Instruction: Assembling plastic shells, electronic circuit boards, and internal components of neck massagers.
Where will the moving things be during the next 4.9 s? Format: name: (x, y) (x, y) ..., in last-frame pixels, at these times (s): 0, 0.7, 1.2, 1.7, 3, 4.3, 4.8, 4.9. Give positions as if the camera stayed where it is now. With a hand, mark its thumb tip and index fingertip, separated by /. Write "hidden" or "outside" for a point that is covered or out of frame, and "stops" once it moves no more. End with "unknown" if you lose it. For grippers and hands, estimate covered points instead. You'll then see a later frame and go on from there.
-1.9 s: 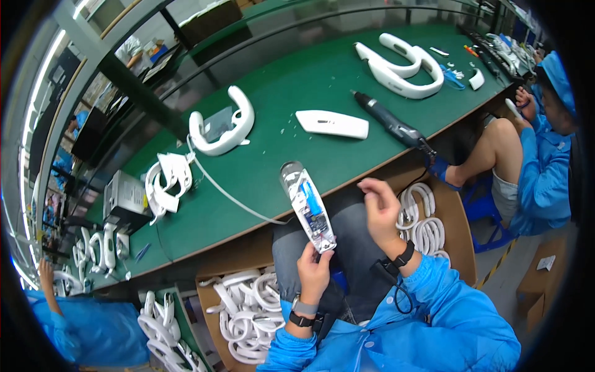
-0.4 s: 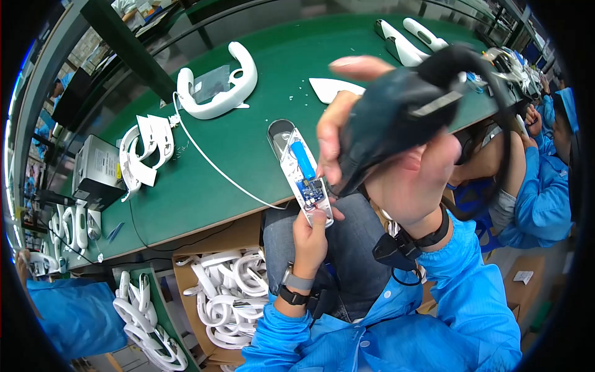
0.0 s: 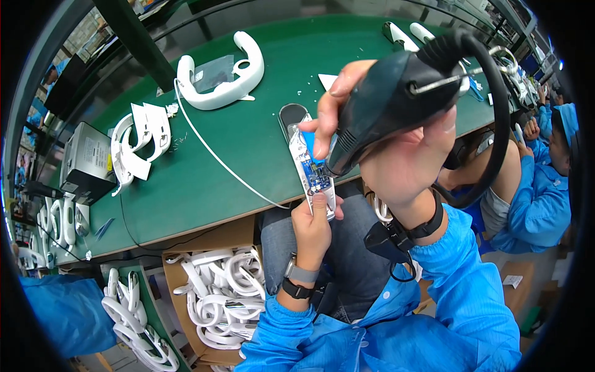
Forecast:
white neck massager with exposed circuit board and blue battery: (311, 164) (309, 165) (311, 163) (314, 161) (320, 163) (324, 166) (319, 165) (316, 162)
black corded electric screwdriver: (390, 104) (378, 104) (378, 107) (398, 134) (352, 57) (324, 70) (312, 93) (305, 87)
left hand: (318, 191)/(338, 200) (320, 191)/(338, 201) (321, 191)/(339, 199) (323, 192)/(341, 197) (328, 195)/(344, 205) (332, 195)/(345, 203) (327, 192)/(340, 199) (323, 187)/(338, 193)
right hand: (478, 105)/(333, 87) (457, 89)/(315, 102) (462, 93)/(312, 99) (493, 142)/(340, 119) (443, 31)/(299, 44) (409, 38)/(271, 69) (372, 73)/(264, 91) (348, 48)/(263, 54)

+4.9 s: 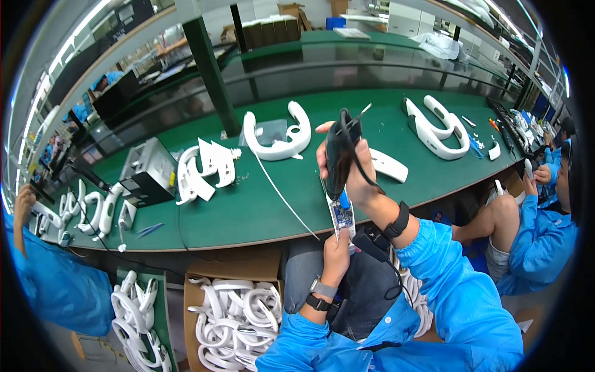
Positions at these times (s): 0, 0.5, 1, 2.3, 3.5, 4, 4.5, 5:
white neck massager with exposed circuit board and blue battery: (340, 209) (341, 215) (350, 249) (349, 314) (352, 314) (350, 315) (348, 304) (357, 243)
black corded electric screwdriver: (340, 153) (438, 156) (424, 169) stops
left hand: (344, 228)/(355, 235) (356, 257)/(350, 232) (362, 281)/(350, 249) (341, 292)/(337, 284) (341, 296)/(338, 284) (340, 296)/(338, 284) (336, 289)/(333, 276) (338, 281)/(330, 257)
right hand: (363, 137)/(319, 132) (453, 154)/(442, 161) (392, 215)/(395, 189) (348, 294)/(349, 279) (352, 296)/(352, 282) (349, 297)/(349, 283) (359, 289)/(359, 270) (359, 294)/(351, 279)

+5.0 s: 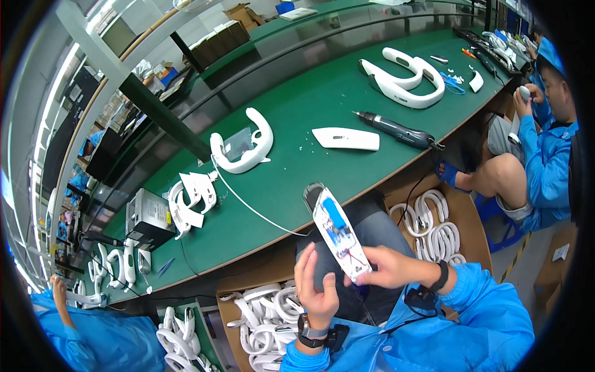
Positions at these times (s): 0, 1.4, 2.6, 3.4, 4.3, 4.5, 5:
white neck massager with exposed circuit board and blue battery: (337, 232) (323, 212) (321, 205) stops
white curved plastic cover with slot: (346, 139) (346, 139) (350, 238) (360, 247) (366, 238) (366, 241) (362, 246)
left hand: (331, 273)/(314, 252) (341, 252)/(337, 244) (349, 255)/(345, 235) (343, 273)/(350, 259) (353, 263)/(349, 253) (351, 266)/(348, 254) (340, 268)/(336, 254)
right hand: (356, 280)/(344, 267) (349, 245)/(346, 215) (361, 273)/(360, 221) (362, 288)/(355, 242) (371, 274)/(364, 229) (367, 277)/(359, 234) (364, 281)/(354, 238)

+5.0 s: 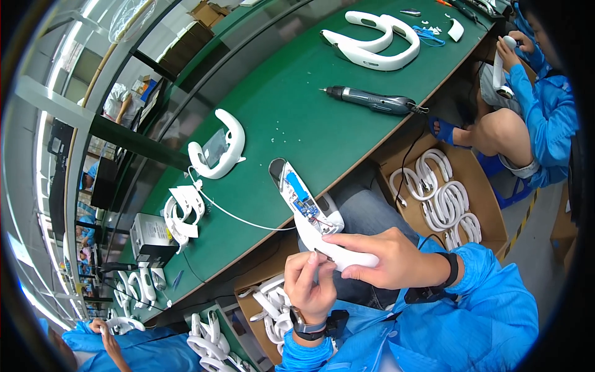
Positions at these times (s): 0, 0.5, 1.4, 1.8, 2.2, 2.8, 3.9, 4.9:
white neck massager with exposed circuit board and blue battery: (301, 197) (301, 197) (301, 197) (301, 197) (301, 197) (301, 197) (310, 216) (287, 253)
white curved plastic cover with slot: (330, 249) (334, 247) (309, 132) (313, 131) (312, 131) (306, 128) (386, 226) (379, 223)
left hand: (326, 262)/(313, 253) (327, 256)/(310, 255) (198, 198)/(170, 179) (200, 184)/(182, 158) (191, 182)/(183, 160) (309, 259)/(300, 241) (340, 245)/(334, 230) (312, 284)/(300, 265)
right hand: (348, 277)/(328, 236) (347, 274)/(329, 238) (316, 144)/(308, 115) (321, 142)/(313, 114) (320, 145)/(311, 118) (319, 151)/(308, 121) (393, 216)/(384, 216) (369, 206)/(363, 212)

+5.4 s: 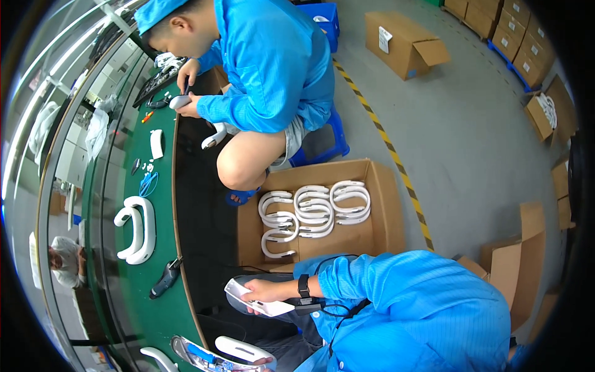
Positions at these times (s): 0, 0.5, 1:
left hand: (263, 368)/(241, 366) (272, 369)/(246, 370) (298, 342)/(267, 346)

